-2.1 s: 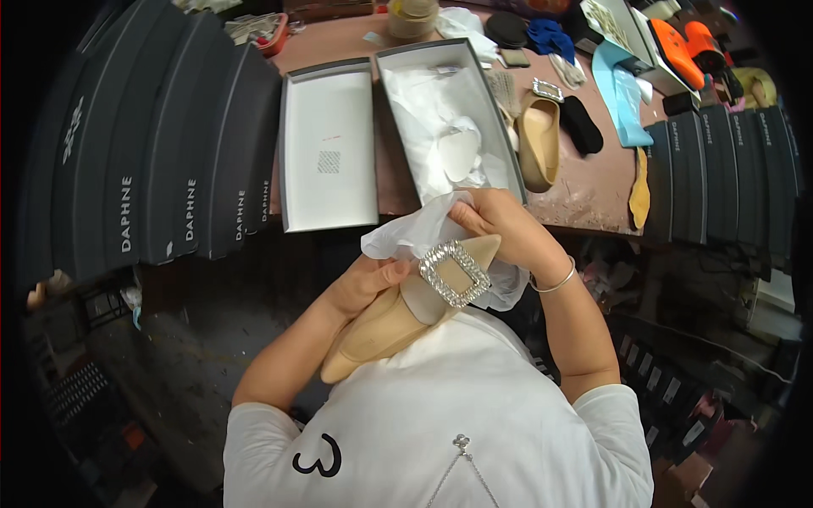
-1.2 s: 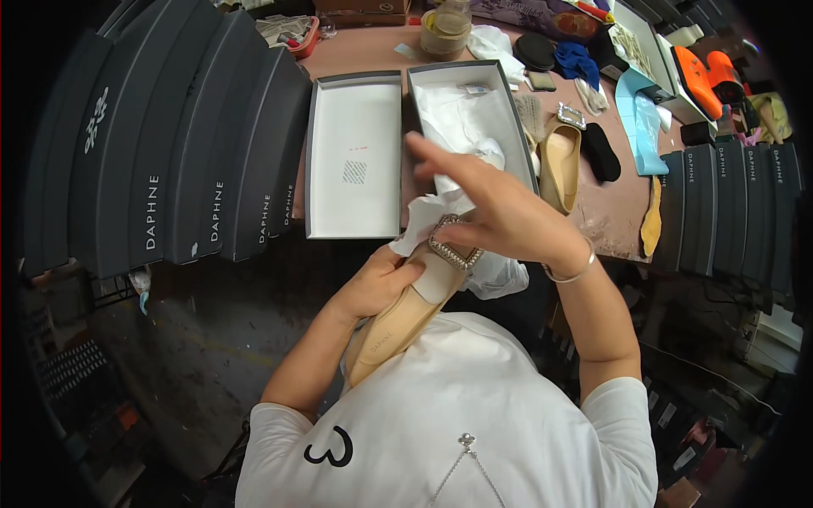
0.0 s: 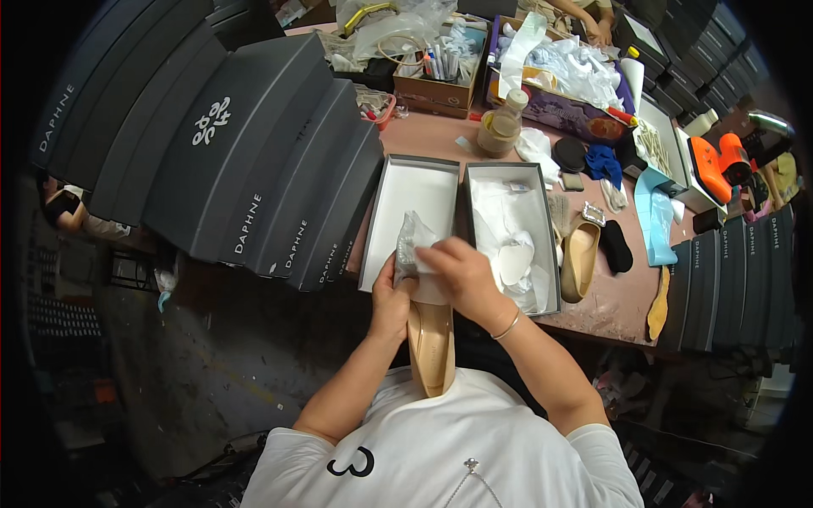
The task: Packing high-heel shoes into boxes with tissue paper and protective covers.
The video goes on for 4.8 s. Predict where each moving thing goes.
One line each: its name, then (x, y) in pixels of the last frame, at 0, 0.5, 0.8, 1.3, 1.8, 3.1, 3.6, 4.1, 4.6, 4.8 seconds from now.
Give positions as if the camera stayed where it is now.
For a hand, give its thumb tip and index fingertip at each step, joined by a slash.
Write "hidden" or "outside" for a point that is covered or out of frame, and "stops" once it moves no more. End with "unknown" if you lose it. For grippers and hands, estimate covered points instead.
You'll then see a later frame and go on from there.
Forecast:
beige high-heel shoe with rhinestone buckle: (427, 317) (413, 328) (424, 320) (433, 322) (433, 329) (424, 239) (428, 216) stops
translucent white tissue sheet: (418, 254) (406, 262) (417, 263) (425, 260) (424, 259) (420, 186) (425, 193) stops
translucent white tissue sheet: hidden hidden hidden hidden hidden hidden (599, 79) (595, 68) (595, 58) (595, 58)
white paper stuffing wad: (521, 239) (521, 239) (520, 237) (520, 233) (437, 291) hidden hidden hidden hidden hidden
left hand: (415, 278)/(406, 247) (410, 275)/(405, 247) (419, 270)/(415, 245) (422, 275)/(418, 250) (424, 278)/(419, 243) (447, 229)/(443, 194) (507, 288)/(508, 266) (515, 262)/(514, 244) (518, 264)/(520, 248) (518, 265)/(521, 250)
right hand: (435, 270)/(423, 252) (448, 302)/(443, 287) (519, 251)/(520, 233) (521, 245)/(525, 219) (438, 307)/(437, 264) (531, 295)/(539, 277) (610, 136)/(611, 129) (611, 94)/(613, 92) (553, 83)/(545, 72) (551, 84)/(550, 78)

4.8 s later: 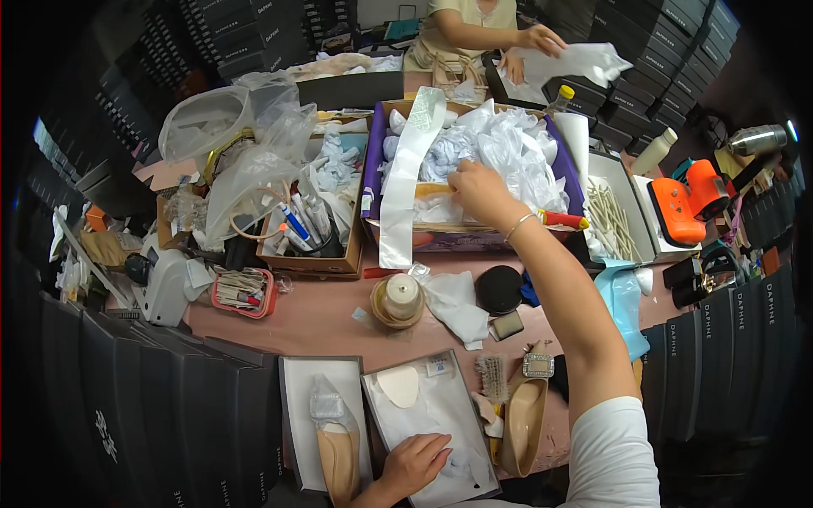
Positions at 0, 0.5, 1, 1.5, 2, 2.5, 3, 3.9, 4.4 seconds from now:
translucent white tissue sheet: (511, 152) (511, 152) (511, 152) (511, 152) (511, 152) (511, 152) (511, 152) (511, 152) (547, 133)
crumpled white paper: hidden (528, 241) (356, 217) (380, 106) (287, 111) (334, 120) (419, 138) (419, 193) (429, 182)
long white paper strip: (405, 171) (405, 171) (405, 171) (405, 171) (398, 155) (383, 178) hidden hidden hidden
left hand: (448, 450)/(447, 436) (472, 351)/(421, 284) (341, 229)/(341, 186) (365, 108)/(357, 86) (266, 115)/(254, 95) (318, 122)/(304, 97) (412, 164)/(419, 144) (436, 215)/(426, 187) (445, 205)/(434, 171)
right hand: (457, 190)/(455, 182) (532, 216)/(529, 195) (503, 226)/(493, 220) (445, 197)/(448, 187) (397, 116)/(399, 105) (399, 176)/(396, 168) (452, 204)/(455, 198) (515, 194)/(518, 185) (553, 116)/(545, 121)

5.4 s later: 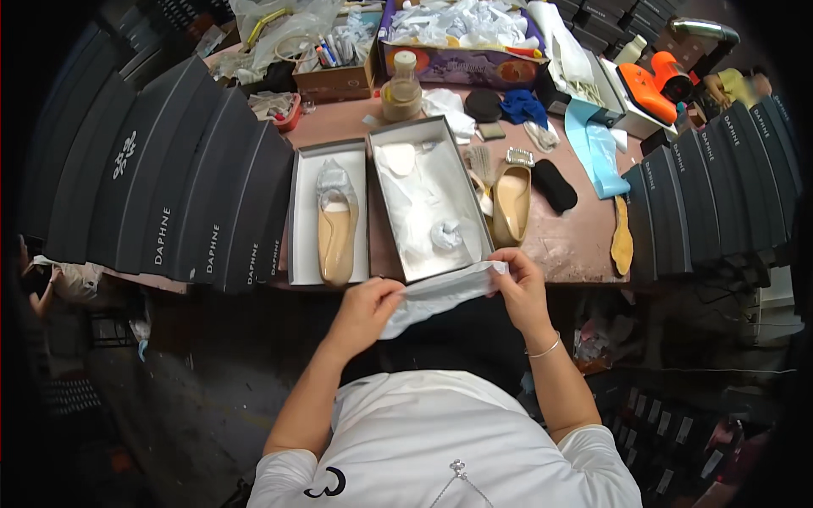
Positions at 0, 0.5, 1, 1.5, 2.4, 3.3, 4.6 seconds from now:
beige high-heel shoe with rhinestone buckle: (511, 199) (511, 199) (511, 199) (511, 199) (482, 216) (391, 280) (404, 294)
translucent white tissue sheet: (440, 295) (417, 297) (414, 275) (411, 286) (429, 291) hidden hidden
white cardboard toe insert: (398, 159) (398, 159) (398, 159) (398, 159) (398, 159) (394, 158) (396, 257)
left hand: (399, 296)/(400, 289) (421, 294)/(414, 299) (356, 256)/(365, 256) (352, 280)/(354, 261) (451, 239)/(454, 231) (345, 268)/(411, 263) (374, 274)/(425, 279)
right hand: (492, 268)/(490, 261) (442, 298)/(441, 276) (468, 276)/(469, 276) (504, 277)/(505, 269) (544, 259)/(525, 246) (411, 172)/(403, 149) (401, 280)/(408, 254)

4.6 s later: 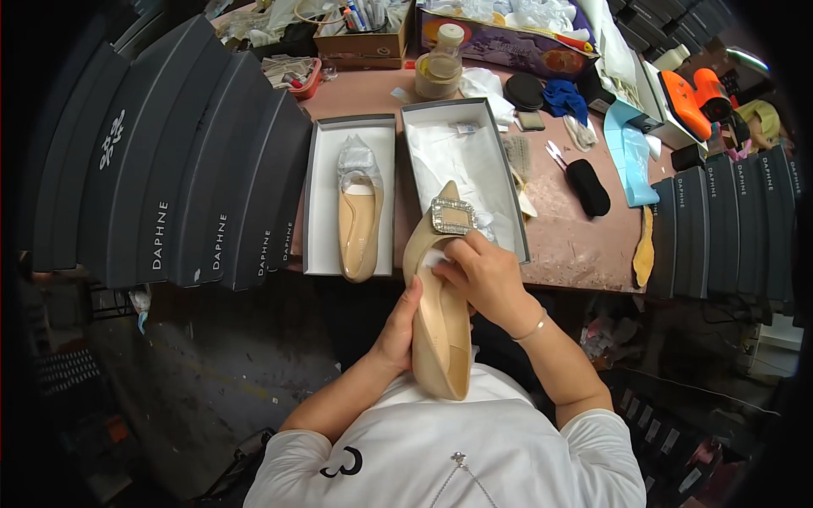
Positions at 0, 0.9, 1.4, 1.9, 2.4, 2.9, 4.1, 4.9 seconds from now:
beige high-heel shoe with rhinestone buckle: (438, 297) (537, 207) (448, 223) (475, 242) (439, 295) (429, 289) (411, 270) (434, 307)
beige wiping cloth: (522, 198) (522, 198) (522, 198) (509, 179) (473, 269) (519, 230) (553, 58) (462, 262)
clear plastic bottle with white cap: (442, 58) (442, 58) (442, 58) (442, 58) (442, 58) (442, 58) (476, 57) (452, 59)
left hand: (409, 274)/(459, 280) (426, 179)/(436, 159) (429, 157)/(460, 162) (463, 186)/(492, 199) (431, 231)/(471, 237) (420, 222)/(464, 220) (395, 197)/(441, 197) (429, 247)/(453, 231)
right hand: (435, 280)/(446, 252) (542, 246)/(550, 207) (542, 233)/(542, 209) (520, 181)/(521, 167) (470, 294)/(493, 250) (528, 210)/(505, 202) (530, 53)/(544, 43) (469, 282)/(466, 272)

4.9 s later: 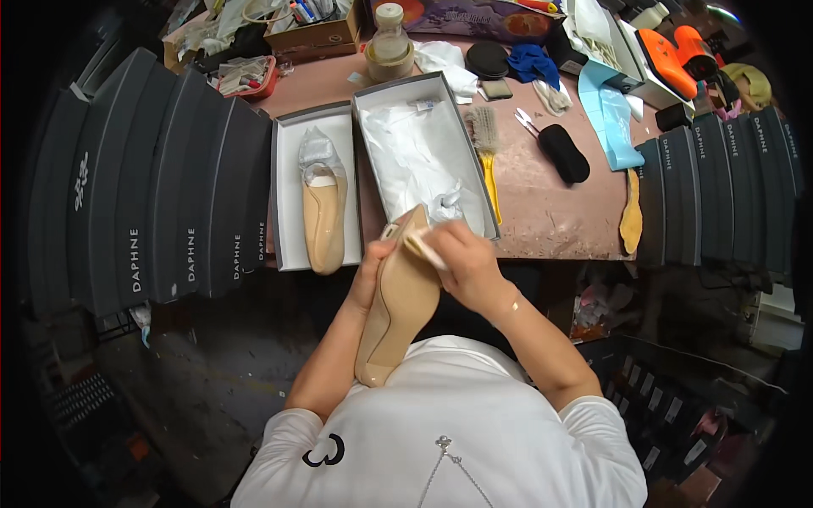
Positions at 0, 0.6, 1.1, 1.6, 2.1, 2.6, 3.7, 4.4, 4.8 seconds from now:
beige high-heel shoe with rhinestone buckle: (399, 298) (390, 312) (383, 307) (385, 303) (385, 303) (393, 302) (386, 303) (389, 299) (359, 273)
beige wiping cloth: (426, 249) (392, 298) (362, 300) (369, 312) (403, 303) (384, 227) (412, 274) (491, 131) (534, 103)
left hand: (388, 239)/(416, 217) (371, 253)/(400, 229) (362, 236)/(397, 222) (362, 238)/(399, 228) (365, 235)/(405, 224) (369, 238)/(405, 229) (367, 234)/(408, 231) (365, 232)/(403, 211) (322, 197)/(359, 176)
right hand: (434, 270)/(428, 260) (404, 299)/(404, 293) (381, 276)/(378, 258) (383, 319)/(381, 312) (416, 304)/(423, 300) (378, 310)/(382, 299) (415, 293)/(418, 287) (490, 149)/(498, 129) (406, 310)/(399, 276)

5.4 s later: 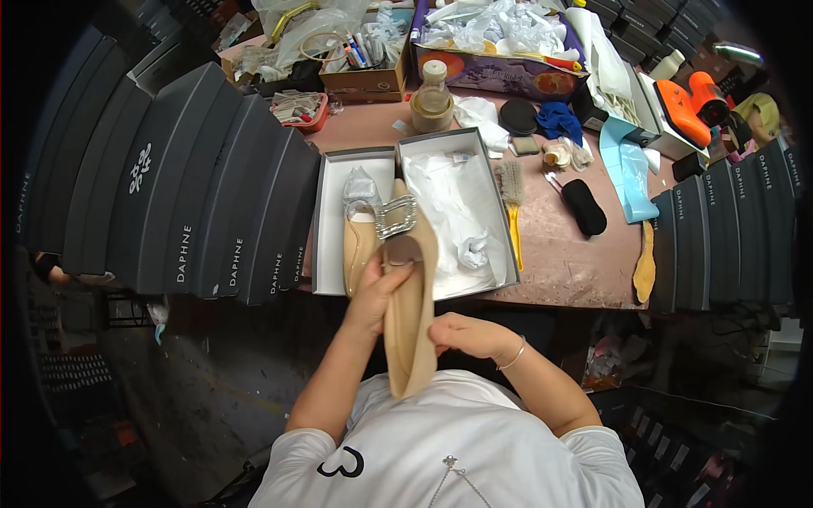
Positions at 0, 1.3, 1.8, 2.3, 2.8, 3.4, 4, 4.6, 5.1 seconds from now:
beige high-heel shoe with rhinestone buckle: (408, 292) (442, 376) (441, 384) (434, 382) (441, 377) (438, 373) (428, 376) (426, 322) (433, 323)
translucent white tissue sheet: hidden (447, 293) (470, 318) (456, 314) (471, 308) (480, 310) (473, 340) (451, 262) (465, 265)
left hand: (409, 265)/(405, 243) (426, 297)/(439, 290) (458, 363)/(472, 332) (468, 333)/(469, 321) (463, 321)/(473, 319) (458, 325)/(475, 321) (461, 339)/(485, 309) (426, 288)/(426, 240) (434, 292)/(433, 247)
right hand: (428, 337)/(409, 345) (498, 327)/(494, 320) (540, 344)/(527, 330) (477, 318)/(480, 303) (519, 347)/(511, 322) (514, 347)/(509, 344) (500, 354)/(491, 341) (455, 337)/(451, 312) (504, 247)/(508, 249)

